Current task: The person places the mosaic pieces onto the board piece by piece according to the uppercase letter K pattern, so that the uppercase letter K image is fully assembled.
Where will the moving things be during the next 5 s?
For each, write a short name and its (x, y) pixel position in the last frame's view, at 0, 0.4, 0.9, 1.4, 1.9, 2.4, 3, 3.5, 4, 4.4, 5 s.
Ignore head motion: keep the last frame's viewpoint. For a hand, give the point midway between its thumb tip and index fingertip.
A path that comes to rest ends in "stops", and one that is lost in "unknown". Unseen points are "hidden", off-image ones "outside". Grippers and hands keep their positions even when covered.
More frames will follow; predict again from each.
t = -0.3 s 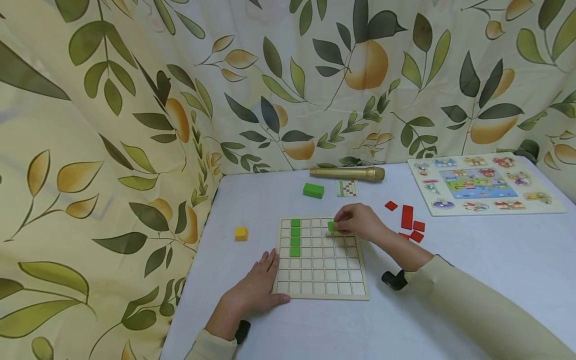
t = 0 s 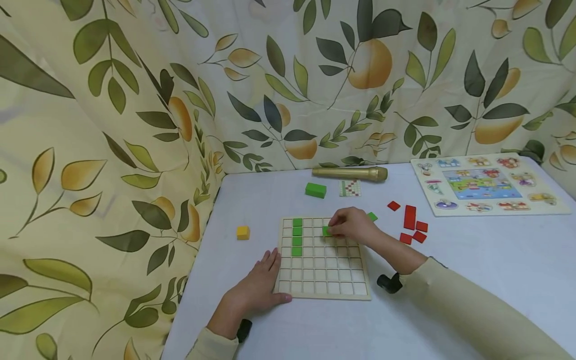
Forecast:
green square mosaic tile: (326, 231) (315, 241) (303, 256) (297, 261) stops
right hand: (339, 230) (328, 239) (315, 253) (310, 259) (308, 261) (307, 260) (325, 243) (350, 228) (366, 220) (376, 216) (381, 216)

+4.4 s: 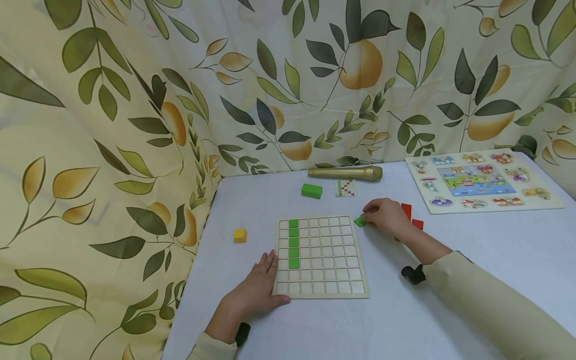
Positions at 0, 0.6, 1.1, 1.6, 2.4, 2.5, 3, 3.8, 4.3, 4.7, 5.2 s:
green square mosaic tile: (364, 216) (366, 216) (366, 216) (365, 215) (343, 224) (341, 226) (329, 231) (310, 250) (302, 262) (298, 268) (293, 274)
right hand: (372, 215) (377, 215) (376, 215) (375, 214) (355, 222) (352, 223) (342, 229) (323, 247) (315, 258) (311, 266) (306, 272)

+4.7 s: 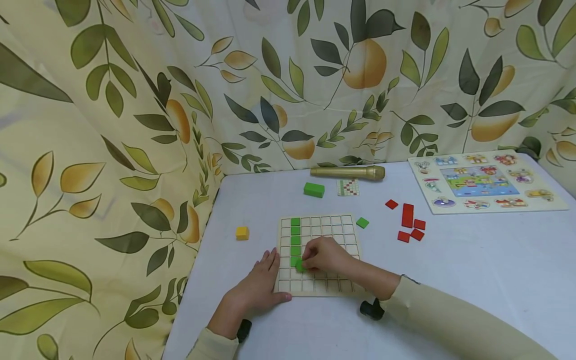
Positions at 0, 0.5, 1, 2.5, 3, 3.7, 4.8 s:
right hand: (313, 264) (307, 270) (306, 272) (315, 256) (331, 240) (355, 225) (373, 220)

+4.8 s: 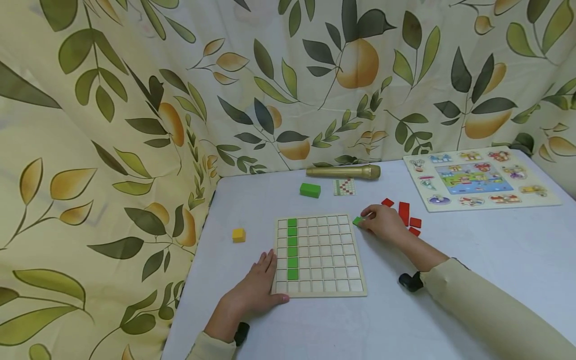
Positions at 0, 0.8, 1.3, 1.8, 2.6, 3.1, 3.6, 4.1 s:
green square mosaic tile: (358, 221) (359, 219) (354, 220) (342, 230) (320, 252) (310, 262) (300, 276) (293, 284)
right hand: (369, 220) (368, 219) (363, 219) (352, 227) (332, 249) (323, 259) (313, 274) (305, 282)

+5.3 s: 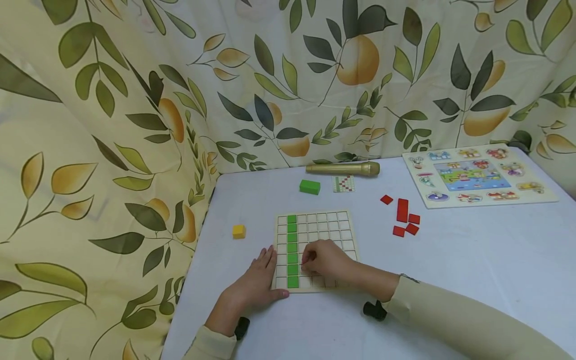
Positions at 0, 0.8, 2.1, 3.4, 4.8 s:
red square mosaic tile: (399, 231) (399, 231) hidden (395, 231) (347, 226)
right hand: (313, 266) (340, 245) (389, 227) (398, 230) (357, 223)

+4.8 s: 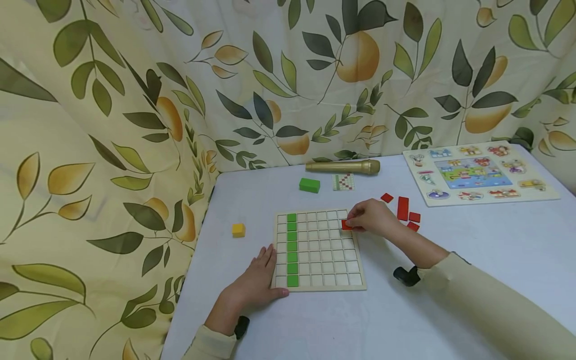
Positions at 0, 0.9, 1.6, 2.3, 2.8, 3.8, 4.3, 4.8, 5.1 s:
red square mosaic tile: (347, 225) (320, 233) (304, 243) stops
right hand: (357, 222) (331, 230) (316, 240) (314, 243) (313, 242) (339, 230) (354, 224) (376, 220) (391, 219)

